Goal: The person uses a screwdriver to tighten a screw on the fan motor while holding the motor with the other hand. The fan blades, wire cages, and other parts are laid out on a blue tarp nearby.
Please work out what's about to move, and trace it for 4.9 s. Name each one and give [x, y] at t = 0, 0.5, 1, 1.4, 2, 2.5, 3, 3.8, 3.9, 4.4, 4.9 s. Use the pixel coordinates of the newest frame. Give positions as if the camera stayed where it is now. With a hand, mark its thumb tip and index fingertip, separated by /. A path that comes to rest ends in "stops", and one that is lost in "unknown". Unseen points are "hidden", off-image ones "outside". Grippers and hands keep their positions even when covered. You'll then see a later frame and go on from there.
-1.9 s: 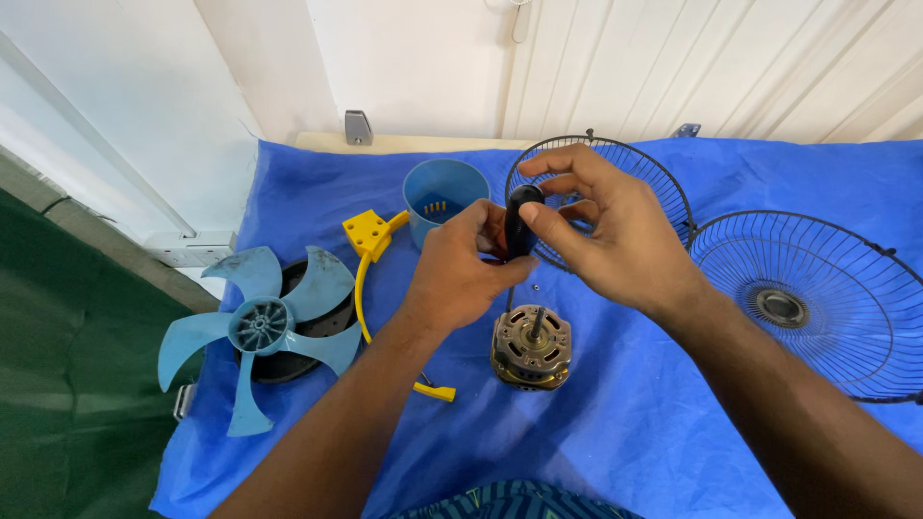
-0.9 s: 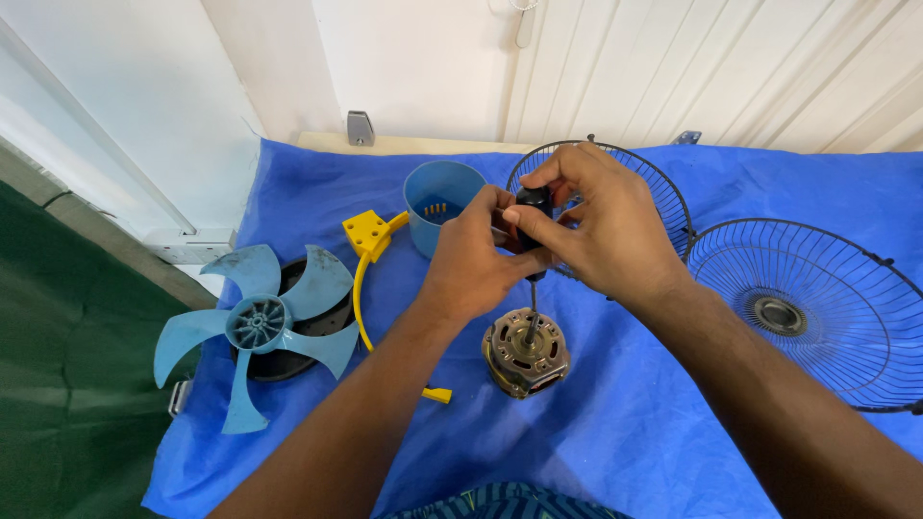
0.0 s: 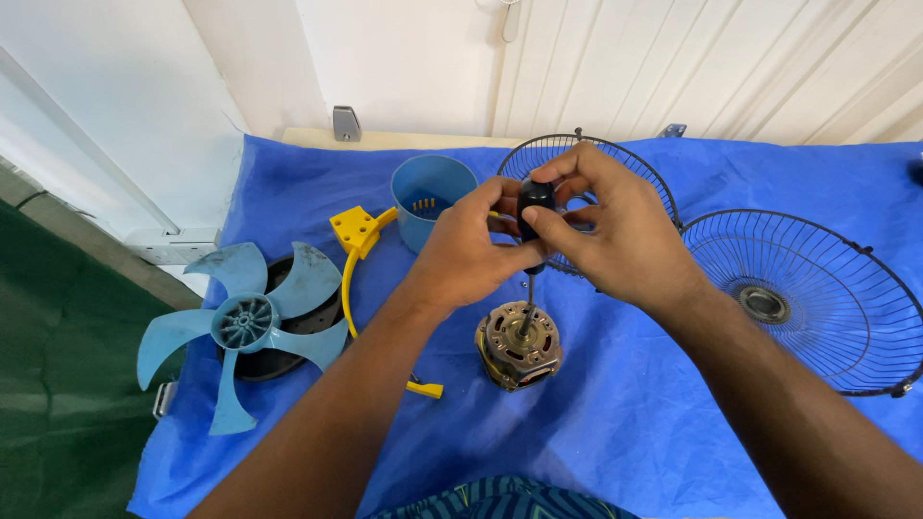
black-handled screwdriver: [534, 234] [548, 238] [562, 236] [573, 244] [538, 235] [518, 243] [504, 241] [501, 246] [500, 246] [498, 243] [506, 239]
left hand: [551, 247]/[535, 207] [564, 258]/[544, 217] [577, 265]/[560, 213] [548, 352]/[534, 298] [519, 342]/[499, 306] [509, 343]/[486, 298] [535, 276]/[502, 234] [529, 268]/[504, 227] [528, 260]/[499, 230] [517, 258]/[499, 239] [528, 248]/[499, 226]
right hand: [530, 216]/[541, 180] [540, 208]/[568, 181] [571, 209]/[582, 177] [583, 198]/[613, 180] [557, 207]/[557, 166] [518, 217]/[531, 169] [502, 221]/[513, 170] [497, 229]/[501, 184] [495, 229]/[501, 183] [503, 224]/[509, 181] [505, 216]/[524, 176]

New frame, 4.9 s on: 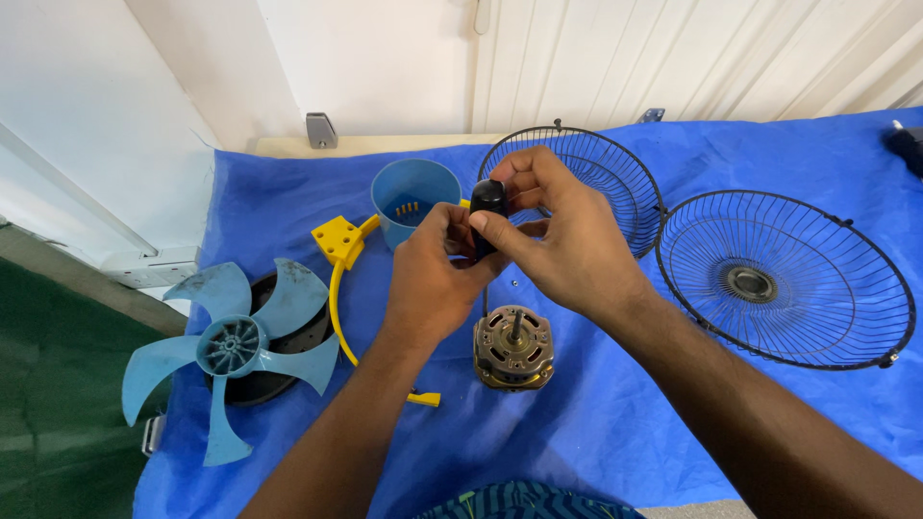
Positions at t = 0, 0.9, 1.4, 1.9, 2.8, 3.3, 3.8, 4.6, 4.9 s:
right hand: [481, 221]/[498, 180] [479, 227]/[496, 179] [485, 229]/[484, 190] [474, 229]/[493, 187] [470, 232]/[474, 182] [479, 226]/[481, 180] [475, 225]/[481, 178] [476, 225]/[473, 180] [476, 226]/[473, 180]

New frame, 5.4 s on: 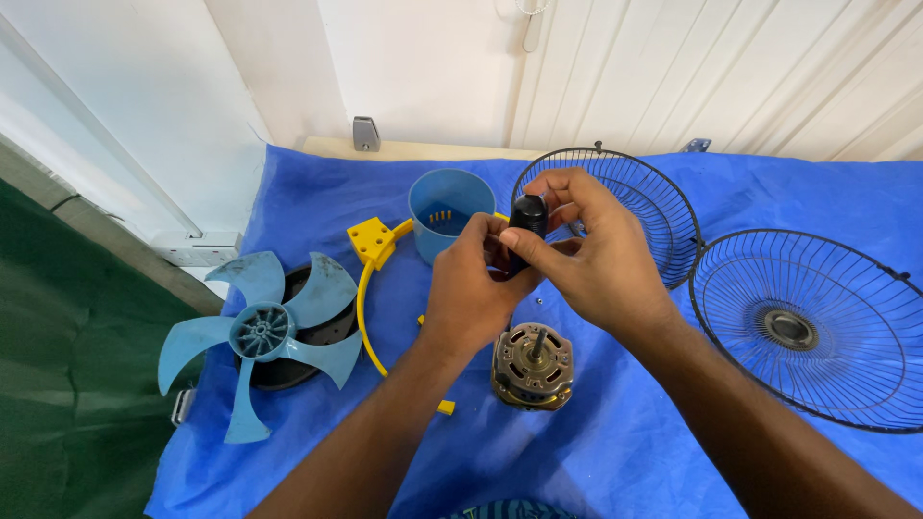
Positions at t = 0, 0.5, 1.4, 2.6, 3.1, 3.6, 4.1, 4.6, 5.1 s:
right hand: [510, 239]/[529, 198] [525, 231]/[530, 194] [528, 224]/[529, 190] [514, 233]/[531, 195] [527, 228]/[526, 190] [518, 230]/[531, 194] [536, 229]/[533, 192] [531, 231]/[548, 196] [535, 230]/[532, 193]

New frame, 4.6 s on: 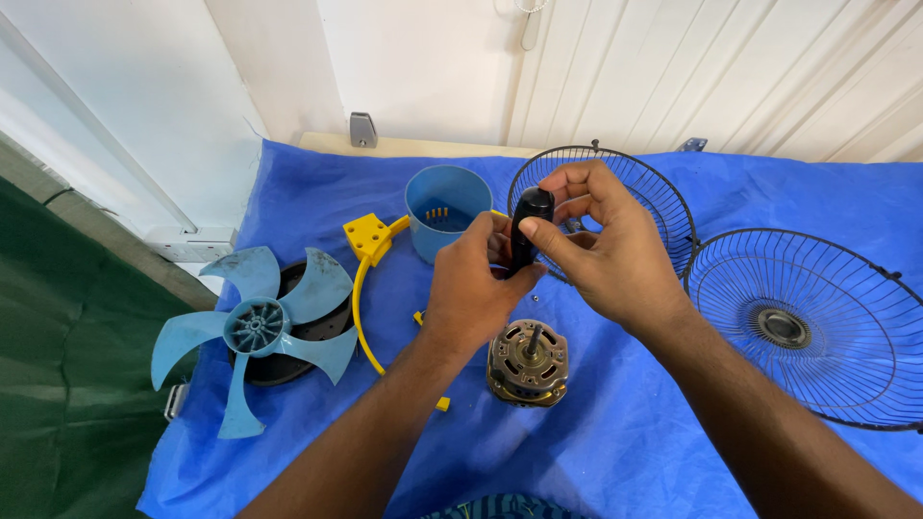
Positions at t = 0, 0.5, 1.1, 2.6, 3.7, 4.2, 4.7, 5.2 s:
right hand: [529, 228]/[547, 193] [534, 226]/[530, 189] [533, 232]/[543, 193] [524, 241]/[542, 193] [525, 241]/[538, 193] [524, 235]/[552, 190] [534, 239]/[529, 201] [523, 236]/[537, 193]

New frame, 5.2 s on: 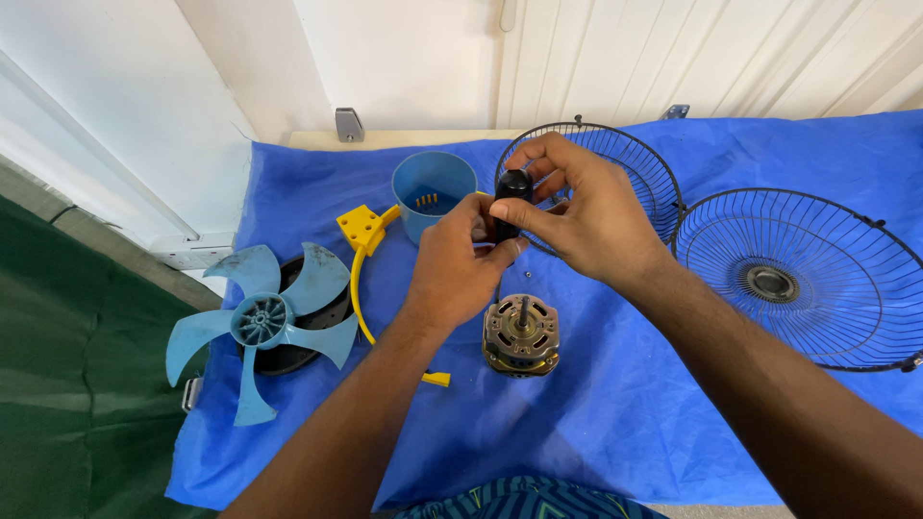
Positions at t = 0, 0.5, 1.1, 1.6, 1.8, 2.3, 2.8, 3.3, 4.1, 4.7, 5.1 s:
black-handled screwdriver: [506, 231] [568, 207] [626, 342] [604, 357] [599, 351] [560, 248] [513, 265] [514, 278] [516, 284] [499, 290] [487, 293]
metal fan motor: [521, 334] [521, 334] [522, 340] [521, 349] [522, 348] [517, 352] stops
left hand: [523, 243]/[506, 217] [504, 280]/[493, 256] [507, 321]/[497, 307] [509, 361]/[474, 325] [496, 328]/[489, 333] [479, 334]/[479, 335] [473, 335]/[483, 335] [471, 333]/[483, 334] [470, 331]/[481, 333] [459, 323]/[480, 337] [465, 329]/[476, 345]
right hand: [501, 213]/[513, 169] [580, 162]/[590, 131] [537, 308]/[555, 307] [534, 335]/[531, 325] [528, 331]/[530, 320] [527, 221]/[527, 194] [513, 251]/[512, 206] [517, 265]/[514, 224] [510, 279]/[515, 230] [509, 284]/[477, 228] [484, 297]/[467, 250]

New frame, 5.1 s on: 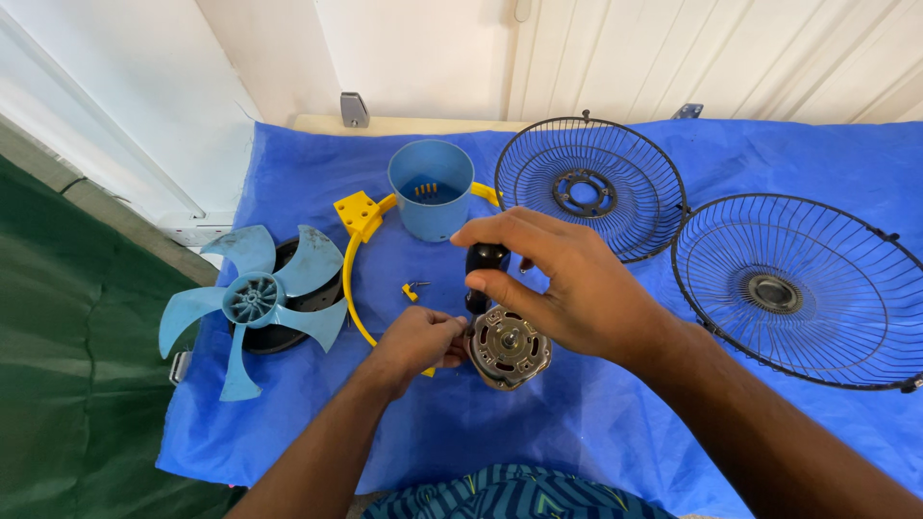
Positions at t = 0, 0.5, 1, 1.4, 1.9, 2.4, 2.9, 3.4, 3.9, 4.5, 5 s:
black-handled screwdriver: [480, 285] [469, 283] [471, 266] [470, 256] [462, 259] [468, 250] [474, 242] [477, 243] [473, 243] stops
left hand: [463, 319]/[474, 335] [473, 324]/[480, 327] [476, 320]/[483, 334] [469, 328]/[481, 325] [472, 318]/[483, 317] [473, 318]/[483, 314] [474, 313]/[481, 312] [471, 316]/[486, 316] [473, 315]/[486, 322] [473, 312]/[489, 318] [470, 318]/[491, 315]
right hand: [477, 289]/[462, 241] [460, 288]/[443, 235] [465, 252]/[442, 197] [478, 234]/[446, 171] [459, 244]/[447, 195] [468, 228]/[458, 179] [480, 211]/[474, 170] [469, 215]/[471, 177] [480, 207]/[473, 174] [467, 219]/[464, 182] [472, 222]/[459, 178]

